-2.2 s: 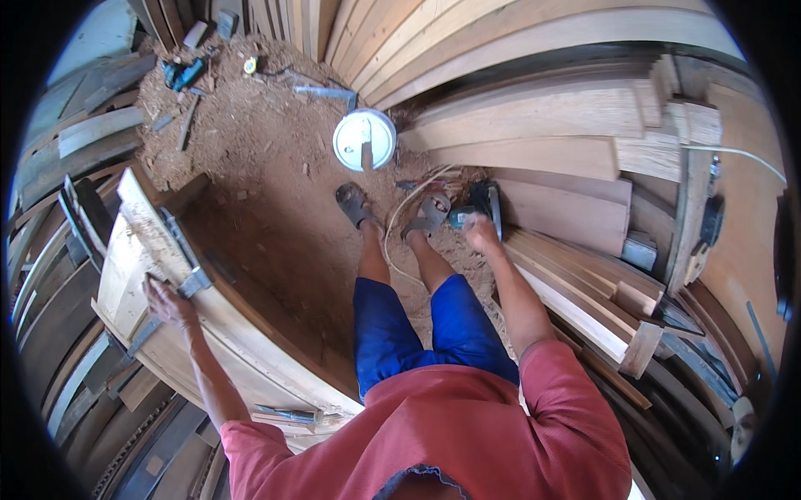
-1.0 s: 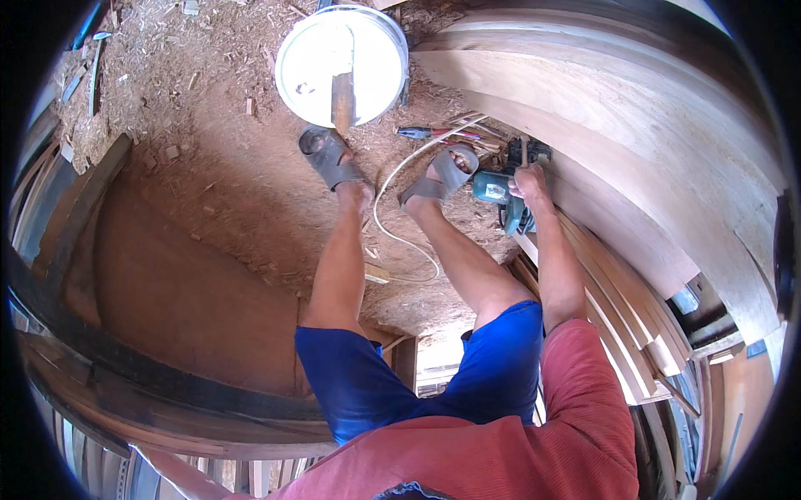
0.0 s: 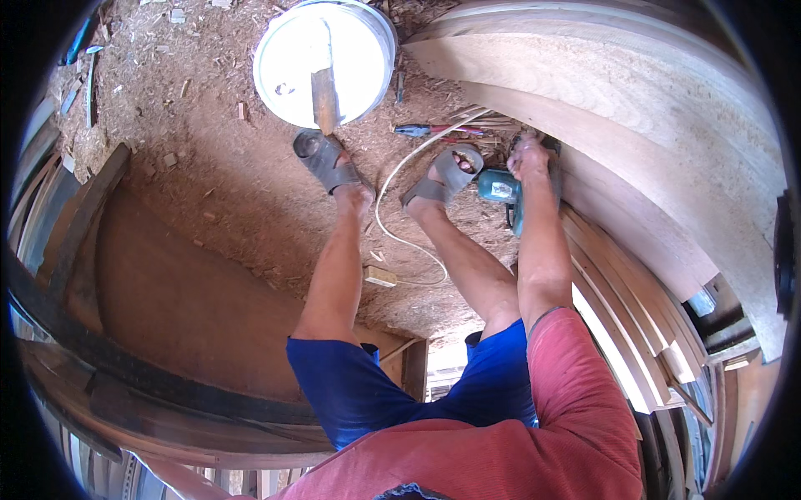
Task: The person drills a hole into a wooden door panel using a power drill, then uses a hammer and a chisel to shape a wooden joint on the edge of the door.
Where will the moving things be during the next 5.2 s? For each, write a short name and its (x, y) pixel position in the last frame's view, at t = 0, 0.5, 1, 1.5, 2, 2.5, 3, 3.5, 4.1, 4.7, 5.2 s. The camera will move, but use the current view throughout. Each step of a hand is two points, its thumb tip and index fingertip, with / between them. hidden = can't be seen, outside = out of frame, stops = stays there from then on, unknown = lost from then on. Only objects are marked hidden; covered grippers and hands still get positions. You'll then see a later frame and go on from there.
tapered wooden peg: hidden hidden hidden (511, 147) hidden (110, 452) (156, 435) (156, 435) (156, 435) (156, 436) (121, 456)
tapered wooden peg: hidden hidden hidden (477, 174) outside (143, 459) (167, 444) stops
tapered wooden peg: hidden hidden hidden hidden outside (149, 458) (174, 434) stops
right hand: (520, 132)/(517, 135) (511, 136)/(510, 142) (504, 128)/(504, 134) (491, 161)/(483, 164) (136, 464)/(128, 431) (122, 409)/(120, 403) (143, 413)/(127, 390) unknown

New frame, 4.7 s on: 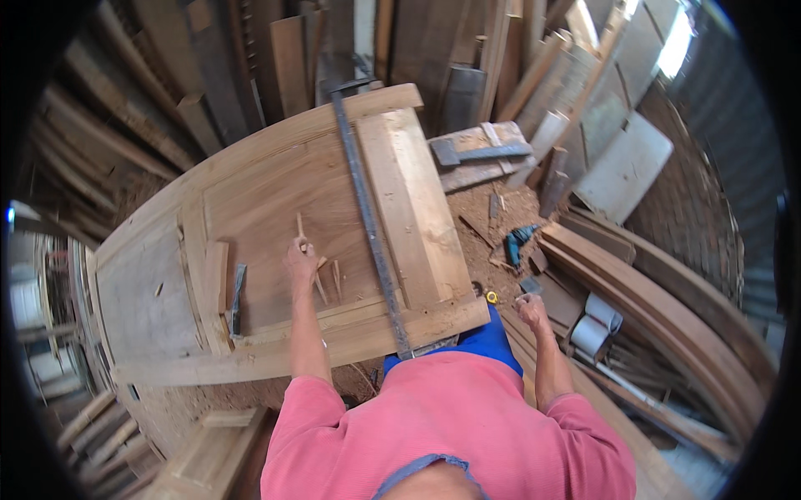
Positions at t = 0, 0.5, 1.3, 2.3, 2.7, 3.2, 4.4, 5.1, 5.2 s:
dark square-headed mallet: (473, 152) (473, 152) (474, 169) (404, 84) (424, 4) (395, 18) (397, 36) (427, 130) (425, 133)
tapered wooden peg: (300, 230) (343, 231) (371, 134) (383, 108) (380, 106) (382, 107) (382, 108) hidden hidden
left hand: (309, 246)/(304, 241) (330, 248)/(326, 246) (373, 142)/(367, 140) (388, 116)/(383, 116) (388, 115)/(383, 114) (389, 115)/(382, 116) (388, 117)/(382, 116) (392, 139)/(376, 125) (394, 146)/(381, 137)
right hand: (519, 300)/(518, 305) (484, 168)/(481, 146) (481, 199)/(482, 198) (417, 104)/(423, 97) (406, 46)/(408, 45) (403, 50)/(407, 49) (401, 67)/(406, 63) (440, 154)/(447, 146) (438, 157)/(445, 149)

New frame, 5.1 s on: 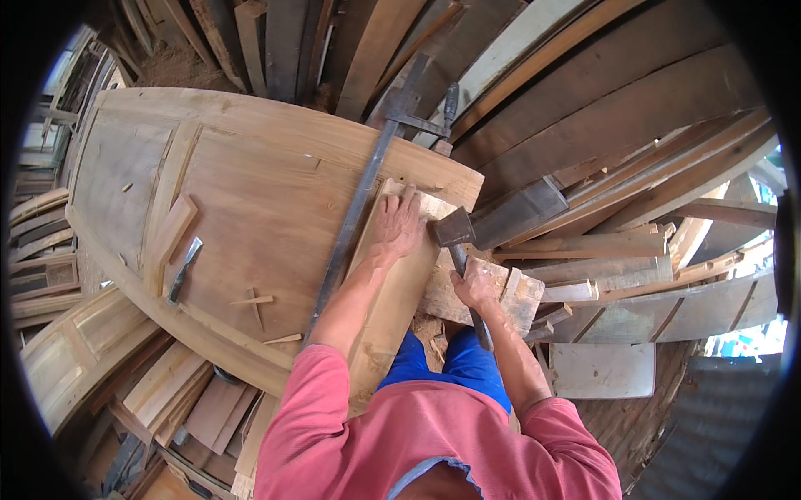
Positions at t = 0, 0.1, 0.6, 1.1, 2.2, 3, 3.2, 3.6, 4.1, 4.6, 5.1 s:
dark square-headed mallet: (458, 247) (456, 246) (467, 247) (471, 243) (510, 243) (660, 237) (676, 240) (543, 151) (546, 166) (619, 243) (553, 227)
steel chisel: (184, 269) (184, 269) (184, 269) (195, 259) (383, 207) (489, 140) (482, 142) (496, 151) (491, 166) (494, 190) (486, 170)
left hand: (421, 220)/(417, 193) (416, 231)/(411, 209) (276, 318)/(260, 304) (210, 277)/(189, 260) (381, 210)/(372, 179) (495, 136)/(485, 139) (492, 138)/(482, 141) (502, 159)/(496, 153) (497, 181)/(495, 169) (510, 206)/(515, 193) (503, 175)/(499, 164)
right hand: (453, 272)/(468, 265) (449, 271)/(464, 264) (460, 267)/(474, 257) (469, 267)/(486, 258) (494, 264)/(500, 267) (643, 229)/(642, 218) (677, 233)/(675, 220) (549, 171)/(556, 170) (541, 189)/(546, 190) (605, 228)/(604, 228) (537, 234)/(541, 233)

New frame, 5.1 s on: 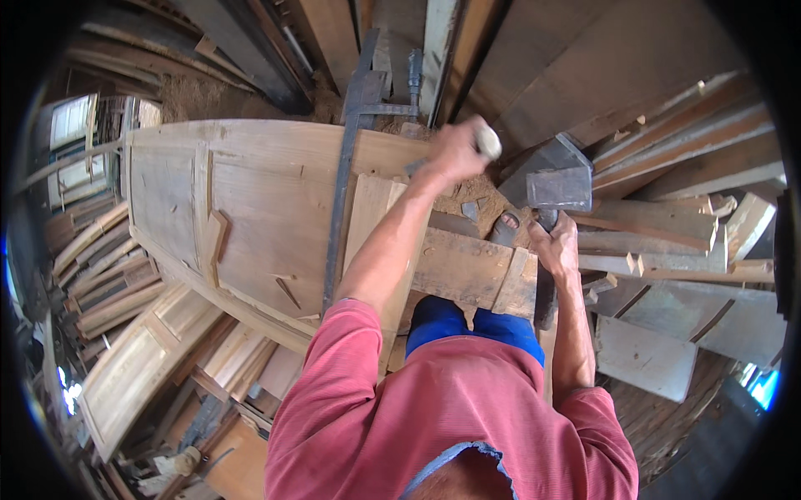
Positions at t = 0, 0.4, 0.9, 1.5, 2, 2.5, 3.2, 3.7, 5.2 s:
dark square-headed mallet: (554, 210) (513, 178) (174, 234) (231, 243) (259, 237) (337, 199) (466, 170) (473, 174) (432, 185)
steel chisel: (453, 152) (344, 185) (358, 200) (359, 199) (374, 188) (393, 195) (285, 226) (287, 234) (287, 234)
tapered wooden peg: (289, 294) (289, 294) (289, 294) (289, 294) (289, 294) (289, 294) (289, 294) (289, 294) (350, 164)
left hand: (486, 150)/(481, 136) (333, 174)/(329, 171) (362, 194)/(354, 191) (358, 192)/(357, 189) (373, 183)/(367, 174) (395, 190)/(389, 182) (309, 217)/(303, 197) (305, 262)/(286, 256) (364, 168)/(358, 166)
right hand: (530, 221)/(542, 215) (481, 195)/(498, 194) (187, 251)/(193, 230) (244, 240)/(236, 228) (269, 235)/(262, 223) (353, 195)/(351, 181) (451, 184)/(464, 174) (458, 189)/(475, 176) (410, 205)/(424, 202)

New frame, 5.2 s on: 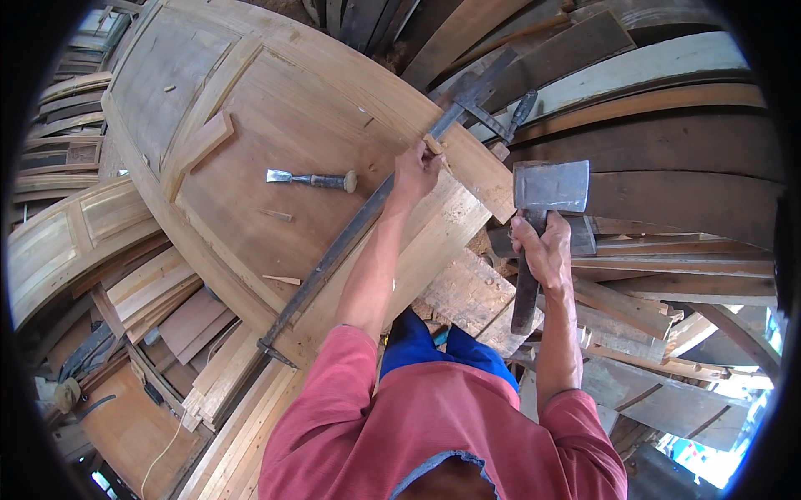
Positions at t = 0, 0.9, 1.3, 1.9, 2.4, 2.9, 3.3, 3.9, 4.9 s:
dark square-headed mallet: (543, 212) (501, 226) (543, 223) (586, 206) (581, 192) (483, 167) (616, 180) (613, 188) (500, 165)
tapered wooden peg: (432, 146) (309, 237) stops
tapered wooden peg: (283, 279) (286, 235) (409, 163) (442, 159) (443, 153) (447, 163) stops
left hand: (440, 158)/(432, 152) (297, 239)/(296, 233) (416, 171)/(410, 167) (438, 155)/(432, 148) (448, 158)/(439, 149) (438, 177)/(431, 153) (424, 192)/(420, 158) (424, 190)/(427, 161) (426, 182)/(438, 158)
right hand: (518, 219)/(523, 222) (473, 237)/(479, 236) (506, 234)/(512, 232) (543, 219)/(547, 217) (532, 206)/(534, 205) (477, 183)/(486, 175) (529, 158)/(535, 143) (519, 170)/(529, 152) (479, 188)/(494, 179)

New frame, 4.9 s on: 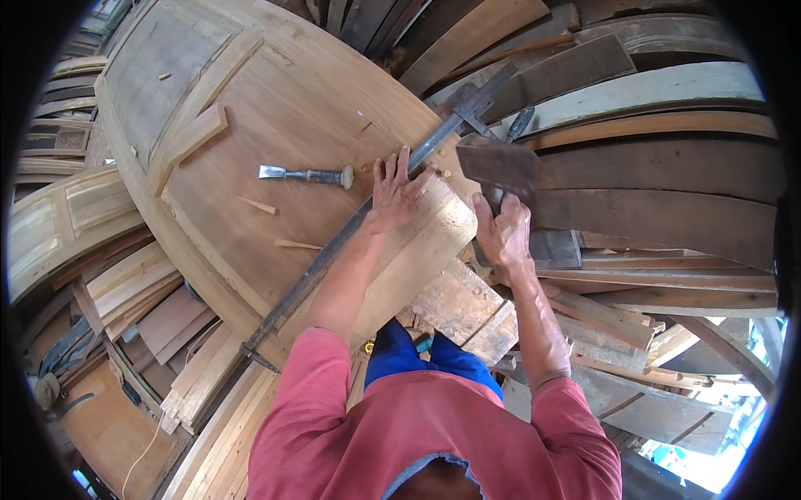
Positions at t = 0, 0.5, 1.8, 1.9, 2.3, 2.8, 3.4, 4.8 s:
dark square-headed mallet: (498, 177) (519, 224) (678, 331) (680, 331) (678, 318) (644, 256) (617, 283) (573, 122)
steel chisel: (307, 175) (307, 175) (513, 140) (511, 142) (495, 140) (509, 152) (503, 202) (391, 168)
left hand: (420, 191)/(434, 167) (415, 194)/(429, 175) (527, 151)/(517, 127) (529, 151)/(518, 124) (517, 143)/(508, 135) (528, 163)/(521, 152) (525, 225)/(536, 213) (379, 162)/(370, 158)
right hand: (477, 199)/(491, 191) (468, 226)/(477, 218) (674, 316)/(677, 311) (681, 317)/(683, 311) (676, 309)/(677, 298) (616, 230)/(612, 225) (606, 265)/(604, 269) (504, 147)/(527, 142)

